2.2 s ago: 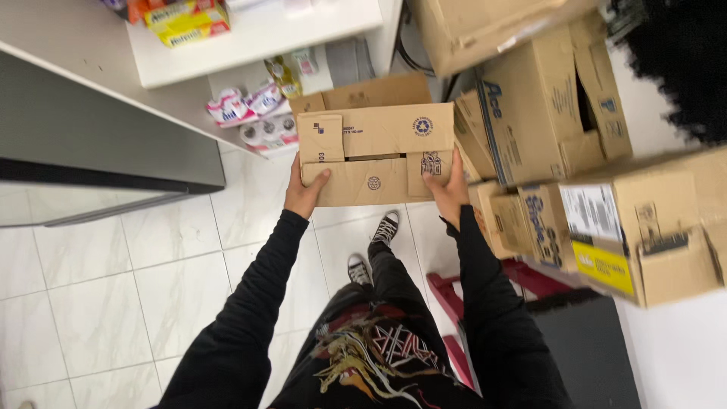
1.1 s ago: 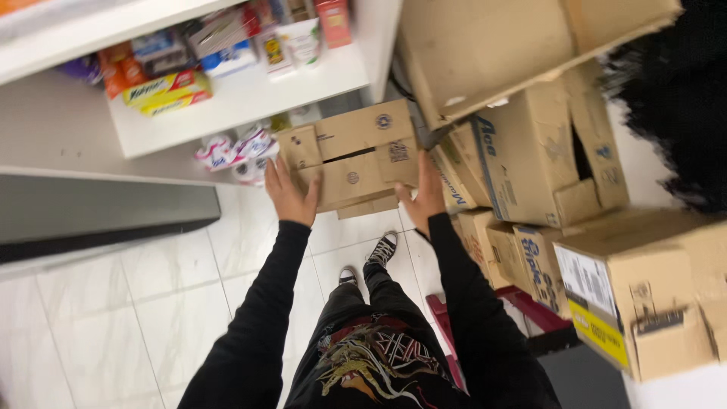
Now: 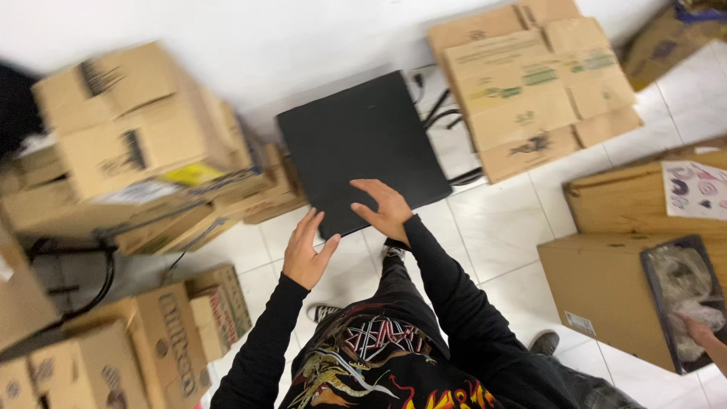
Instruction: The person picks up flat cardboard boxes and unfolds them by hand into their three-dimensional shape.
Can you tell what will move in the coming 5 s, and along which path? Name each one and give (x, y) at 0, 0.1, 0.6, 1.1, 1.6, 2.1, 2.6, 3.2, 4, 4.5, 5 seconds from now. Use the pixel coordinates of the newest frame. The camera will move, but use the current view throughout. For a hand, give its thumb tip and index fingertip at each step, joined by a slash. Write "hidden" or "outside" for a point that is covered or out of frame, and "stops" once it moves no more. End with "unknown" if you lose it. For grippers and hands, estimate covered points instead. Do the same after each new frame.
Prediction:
brown cardboard box with green print: (534, 82) (534, 82) (534, 82) (534, 82) (530, 92) (548, 74) (501, 84) (374, 155) (371, 152) (375, 148) (377, 148)
left hand: (340, 235)/(323, 213) (379, 215)/(366, 193) (473, 153)/(454, 154) (468, 154)/(462, 160) (463, 160)/(458, 163) (462, 150)/(458, 154) (394, 138)/(399, 140) (302, 183)/(309, 175) (299, 178)/(301, 180) (333, 181)/(298, 153) (390, 219)/(359, 166)
right hand: (353, 205)/(350, 182) (400, 184)/(399, 162) (508, 167)/(507, 154) (531, 155)/(530, 158) (523, 140)/(533, 150) (549, 118)/(553, 128) (523, 147)/(532, 150) (427, 186)/(419, 174) (460, 170)/(458, 174) (423, 122)/(409, 93) (426, 120)/(404, 93)

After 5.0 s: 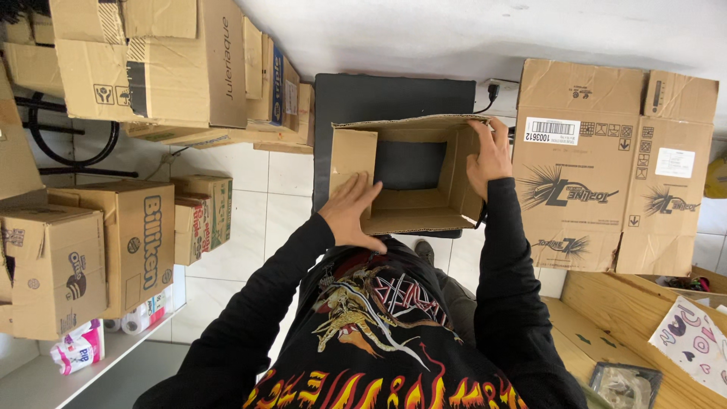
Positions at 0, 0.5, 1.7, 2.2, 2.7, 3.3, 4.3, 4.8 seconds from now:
brown cardboard box with green print: (409, 173) (403, 164) stops
left hand: (384, 257)/(382, 183) (370, 187)/(365, 153) (351, 151)/(330, 126) (343, 144)/(330, 126) (340, 143)/(326, 126) (355, 142)/(329, 133) (348, 188)/(328, 154) (340, 201)/(330, 151)
right hand: (478, 160)/(470, 122) (463, 148)/(472, 112) (443, 144)/(437, 125) (443, 154)/(439, 129) (413, 150)/(452, 117) (456, 138)/(468, 130) (458, 164)/(448, 146) (454, 150)/(452, 121)

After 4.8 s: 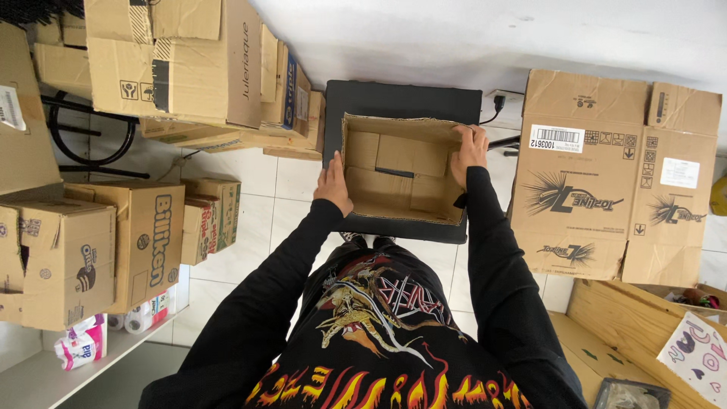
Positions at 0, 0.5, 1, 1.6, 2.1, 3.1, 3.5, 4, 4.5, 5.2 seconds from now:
brown cardboard box with green print: (403, 169) (406, 174) (406, 176) (399, 175) (395, 173) (398, 178) (397, 174) (397, 180) (392, 177) (274, 231)
left hand: (344, 203)/(336, 153) (384, 215)/(370, 183) (373, 190)/(369, 187) (377, 178)/(348, 147) (371, 169)/(342, 140) (352, 173)/(340, 151) (344, 166)/(335, 151) (369, 178)/(357, 156) (361, 181)/(343, 159) (259, 242)/(231, 223)
right hand: (457, 156)/(455, 128) (457, 156)/(454, 132) (460, 156)/(461, 145) (435, 174)/(439, 148) (415, 172)/(411, 156) (412, 187)/(413, 167) (371, 183)/(370, 158) (400, 177)/(402, 161) (422, 189)/(436, 163) (336, 224)/(340, 185)

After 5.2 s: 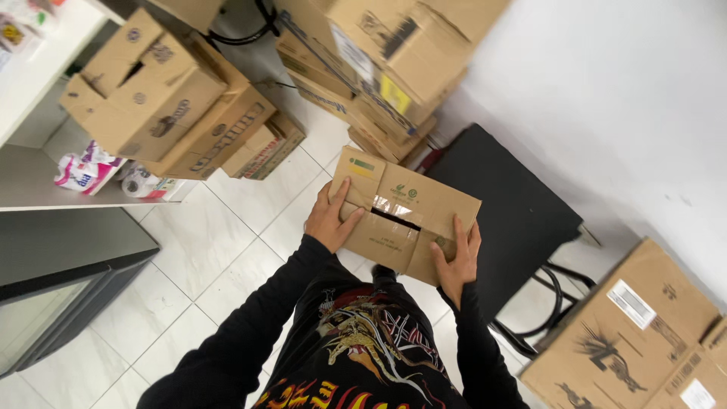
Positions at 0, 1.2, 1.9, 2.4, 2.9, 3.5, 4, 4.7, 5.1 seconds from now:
brown cardboard box with green print: (400, 216) outside outside outside outside outside stops
brown Topline 7 cardboard box: (636, 341) (636, 341) (636, 341) (636, 341) (636, 341) (636, 341) (636, 341) (636, 341) (620, 353)
left hand: (362, 211)/(347, 178) outside outside outside outside (272, 11)/outside (330, 162)/(338, 122) (528, 350)/(531, 320) (571, 357)/(556, 313)
right hand: (432, 243)/(457, 215) (278, 46)/(308, 7) outside outside outside (269, 29)/outside (341, 154)/(367, 129) (585, 380)/(617, 385) outside

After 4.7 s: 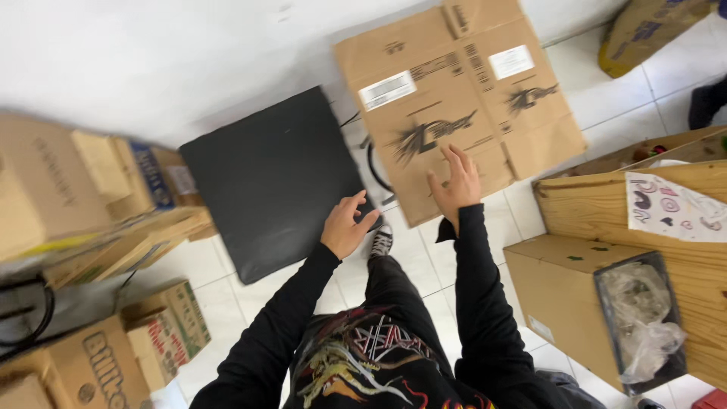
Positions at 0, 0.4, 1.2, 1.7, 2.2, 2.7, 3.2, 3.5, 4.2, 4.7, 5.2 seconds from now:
brown Topline 7 cardboard box: (460, 108) (443, 119) (434, 124) (332, 148) (243, 187) (240, 199) (290, 209) (281, 202) (276, 181) (286, 182) (273, 175)
left hand: (378, 215)/(364, 193) (404, 175)/(371, 164) (362, 183)/(355, 187) (183, 229)/(215, 208) (51, 238)/(98, 222) (60, 265)/(78, 274) (128, 242)/(147, 251) (117, 234)/(141, 244) (203, 312)/(172, 229) (231, 306)/(227, 261) (224, 226)/(183, 187)
right hand: (429, 174)/(442, 148) (509, 138)/(530, 119) (565, 133)/(565, 148) (511, 151)/(500, 161) (419, 151)/(413, 169) (390, 135)/(377, 143) (354, 123)/(332, 117) (302, 170)/(294, 159) (329, 94)/(288, 84) (324, 105)/(282, 97) (276, 93)/(255, 90)

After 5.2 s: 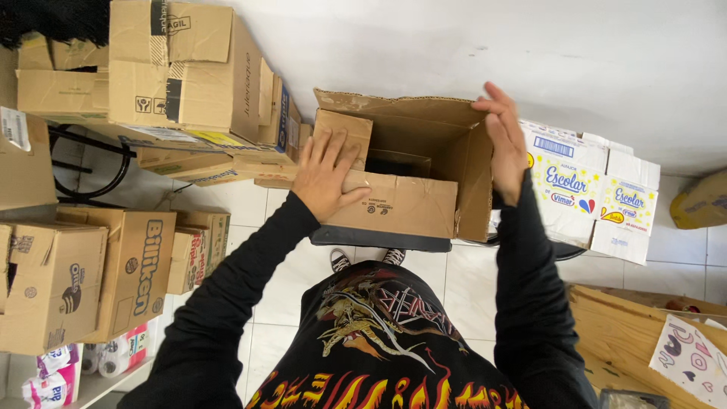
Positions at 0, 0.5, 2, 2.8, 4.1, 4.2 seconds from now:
left hand: (371, 190)/(359, 145) (375, 163)/(337, 119) (299, 150)/(302, 150) (361, 160)/(317, 135) (349, 176)/(321, 143) (347, 184)/(322, 148)
right hand: (494, 117)/(474, 106) (436, 137)/(501, 95) (469, 163)/(465, 149) (437, 152)/(460, 133) (456, 159)/(468, 139) (448, 156)/(459, 134)

